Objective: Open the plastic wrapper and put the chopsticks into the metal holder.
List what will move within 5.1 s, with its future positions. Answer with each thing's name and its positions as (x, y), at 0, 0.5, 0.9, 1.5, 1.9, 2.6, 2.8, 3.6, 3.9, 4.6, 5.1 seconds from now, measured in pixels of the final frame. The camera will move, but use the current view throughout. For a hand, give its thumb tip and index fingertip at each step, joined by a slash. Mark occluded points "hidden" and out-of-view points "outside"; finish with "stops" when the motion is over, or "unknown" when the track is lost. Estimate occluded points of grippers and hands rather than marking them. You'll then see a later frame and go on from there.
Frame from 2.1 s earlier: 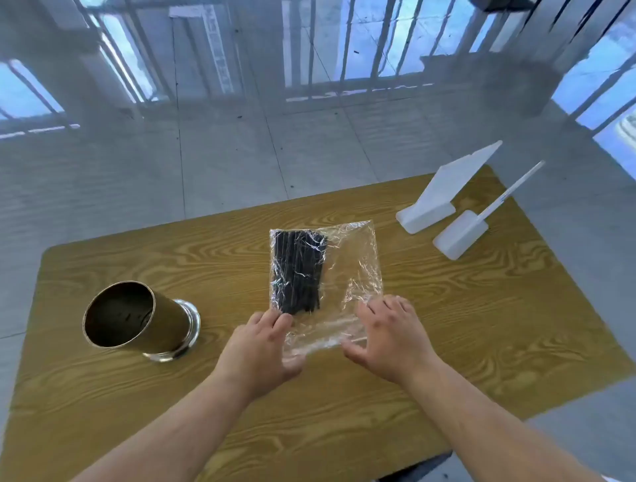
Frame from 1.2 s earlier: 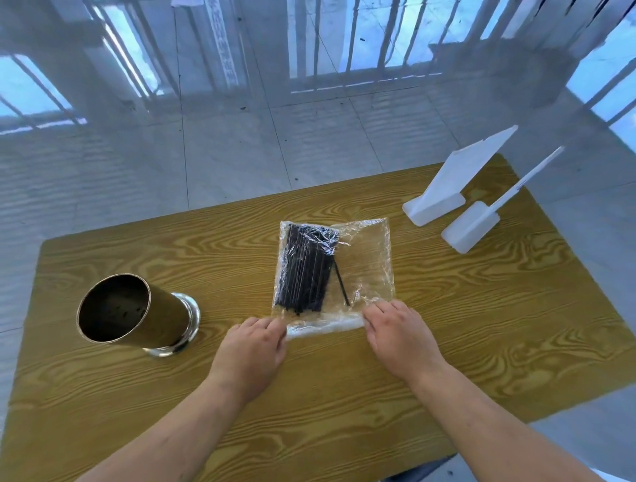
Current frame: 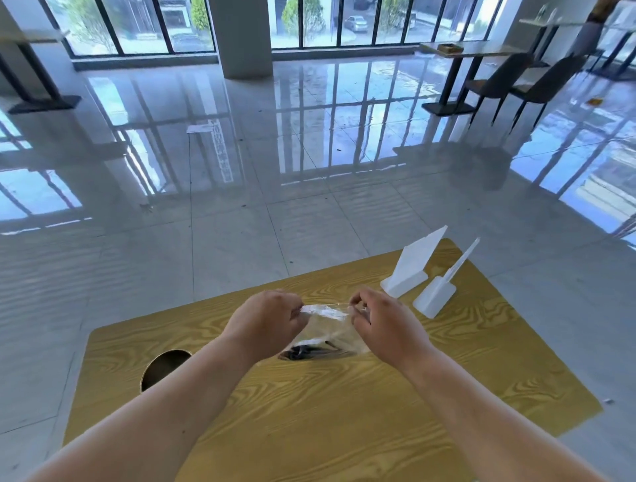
clear plastic wrapper: (326, 334) (330, 338) (339, 331) (373, 348) (342, 344) (273, 290) (242, 289) (130, 276) (158, 298) (208, 315) (220, 313)
bundle of black chopsticks: (308, 351) (319, 358) (316, 357) (353, 364) (304, 373) (259, 322) (241, 344) (171, 333) (228, 337) (281, 332) (282, 335)
left hand: (305, 311)/(288, 321) (320, 309)/(319, 313) (327, 304)/(316, 314) (322, 304)/(312, 259) (294, 322)/(290, 313) (251, 242)/(239, 242) (216, 232)/(193, 237) (72, 212)/(88, 218) (46, 257)/(40, 266) (114, 328)/(117, 333) (123, 326)/(126, 339)
right hand: (352, 308)/(352, 306) (347, 327)/(361, 305) (365, 297)/(368, 302) (340, 250)/(351, 262) (355, 225)/(358, 237) (229, 187)/(256, 189) (299, 199)/(321, 175) (277, 291)/(276, 281) (275, 274)/(273, 278) (304, 267)/(299, 281) (301, 264)/(295, 276)

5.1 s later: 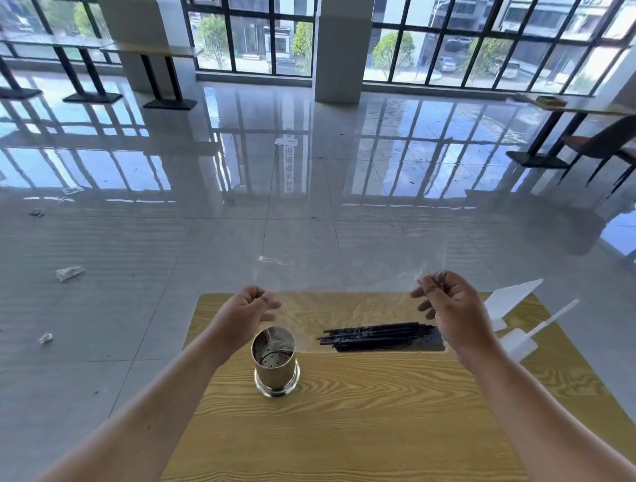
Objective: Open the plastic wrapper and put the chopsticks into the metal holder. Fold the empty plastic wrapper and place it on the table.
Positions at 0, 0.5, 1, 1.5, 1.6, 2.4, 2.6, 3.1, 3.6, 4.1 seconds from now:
clear plastic wrapper: (348, 303) (330, 288) (308, 277) (310, 273) (312, 269) (407, 262) (412, 262) (368, 269) (320, 217) (317, 209)
bundle of black chopsticks: (383, 338) (363, 323) (312, 329) (276, 344) stops
left hand: (269, 295)/(270, 305) (255, 304)/(258, 313) (238, 316)/(243, 324) (247, 313)/(248, 321) (253, 310)/(253, 320) (315, 283)/(296, 279) (307, 267)/(302, 262) (311, 220)/(315, 216) (322, 192)/(327, 188) (296, 128)/(295, 109)
right hand: (425, 279)/(419, 289) (389, 254)/(387, 262) (346, 239)/(348, 251) (340, 223)/(350, 235) (351, 218)/(360, 231) (501, 241)/(498, 247) (501, 265)/(498, 267) (451, 310)/(467, 309) (393, 285)/(408, 250) (368, 223)/(362, 181)

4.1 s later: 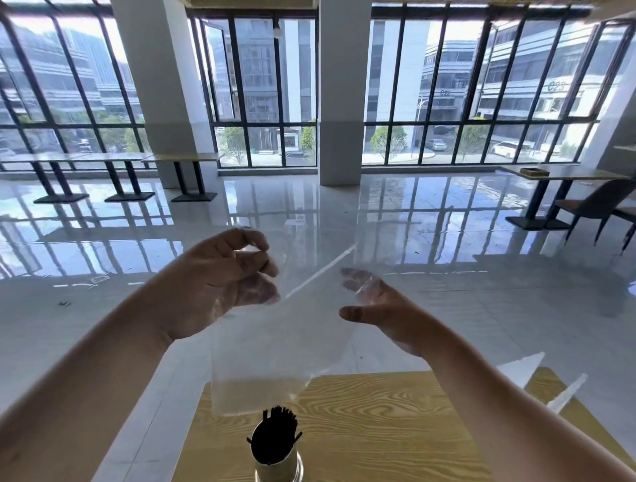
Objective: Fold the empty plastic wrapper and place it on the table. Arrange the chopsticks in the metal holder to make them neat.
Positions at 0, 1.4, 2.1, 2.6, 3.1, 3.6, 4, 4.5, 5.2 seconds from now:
clear plastic wrapper: (283, 318) (404, 401) (410, 468) (399, 475) (397, 481) (396, 479) (405, 479) stops
bundle of black chopsticks: (274, 435) (274, 435) (274, 435) (274, 435) (274, 435) (274, 435) (274, 435) (276, 436) outside
left hand: (267, 263)/(266, 252) (322, 341)/(341, 345) (361, 432)/(356, 404) (398, 458)/(381, 419) (394, 469)/(380, 436) (393, 461)/(381, 432) (361, 448)/(358, 438) (283, 424)/(264, 385) (298, 480)/(286, 467)
right hand: (338, 317)/(337, 278) (464, 355)/(449, 362) (449, 446)/(455, 436) (402, 459)/(405, 422) (402, 469)/(402, 437) (399, 463)/(399, 432) (370, 445)/(368, 427) (287, 436)/(296, 418) outside/(322, 481)

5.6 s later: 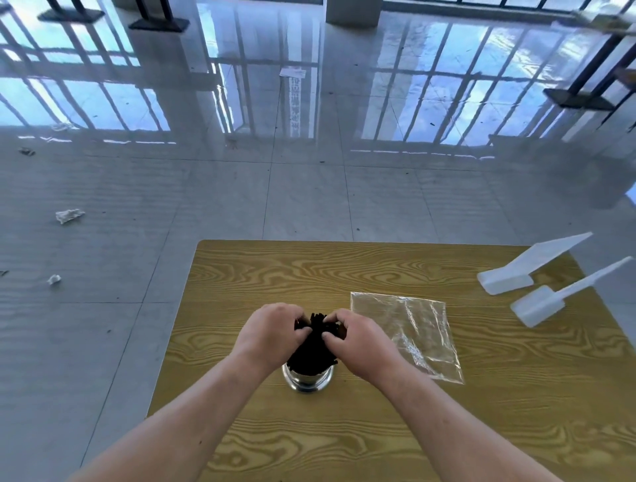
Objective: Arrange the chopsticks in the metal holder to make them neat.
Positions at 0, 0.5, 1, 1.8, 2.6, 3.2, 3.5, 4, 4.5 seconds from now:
few black chopsticks: hidden hidden hidden hidden hidden (295, 274) (300, 299) hidden hidden
left hand: (308, 326)/(306, 326) (308, 310)/(302, 312) (301, 313)/(299, 315) (314, 319)/(305, 319) (318, 288)/(317, 320) (305, 263)/(305, 277) (314, 302)/(304, 315) (317, 337)/(311, 312) (319, 331)/(311, 310)
right hand: (325, 333)/(323, 323) (332, 327)/(330, 309) (322, 332)/(318, 326) (309, 323)/(307, 328) (311, 311)/(322, 311) (333, 332)/(330, 322) (345, 321)/(341, 317) (323, 325)/(326, 318) (325, 318)/(330, 321)

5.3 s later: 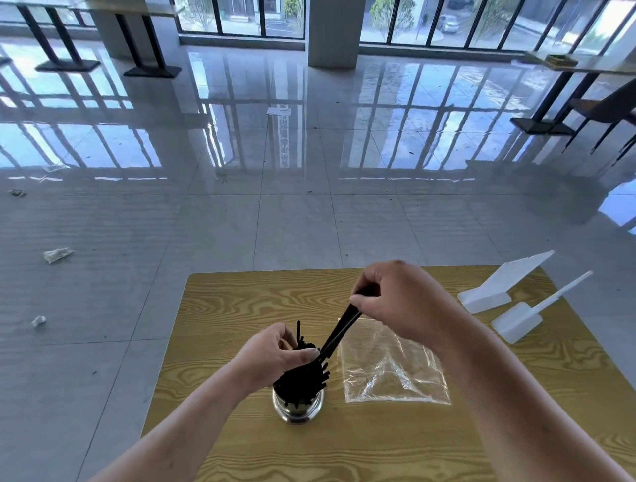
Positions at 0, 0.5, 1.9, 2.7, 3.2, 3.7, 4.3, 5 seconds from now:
few black chopsticks: (343, 324) (324, 283) hidden hidden hidden hidden hidden hidden
few black chopsticks: hidden hidden hidden hidden hidden (282, 324) (284, 322) (271, 305)
left hand: (319, 353)/(294, 350) (295, 281)/(321, 312) (299, 364)/(293, 365) (302, 354)/(298, 348) (303, 348)/(296, 352) (286, 303)/(277, 307) (270, 298)/(266, 305) (237, 285)/(241, 287)
right hand: (354, 297)/(357, 303) (361, 272)/(361, 274) (303, 337)/(296, 336) (315, 353)/(308, 343) (317, 350)/(312, 340) (331, 335)/(322, 330) (329, 337)/(319, 343) (335, 324)/(325, 326)

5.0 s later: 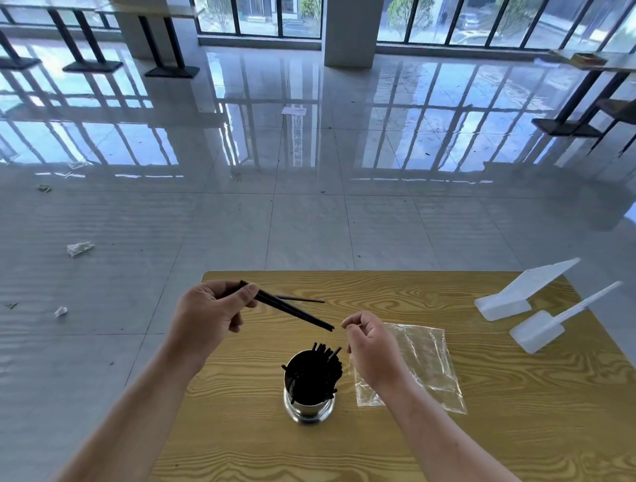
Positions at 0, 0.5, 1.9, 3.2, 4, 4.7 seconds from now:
few black chopsticks: (286, 306) (346, 314) hidden hidden hidden hidden
left hand: (253, 286)/(257, 288) (299, 325)/(299, 332) (317, 377)/(322, 371) (274, 302)/(275, 298) (306, 377)/(293, 345) (301, 339)/(288, 339)
right hand: (349, 328)/(340, 329) (334, 288)/(324, 305) (335, 369)/(336, 370) (324, 339)/(324, 325) (320, 365)/(325, 348) (332, 354)/(334, 352)

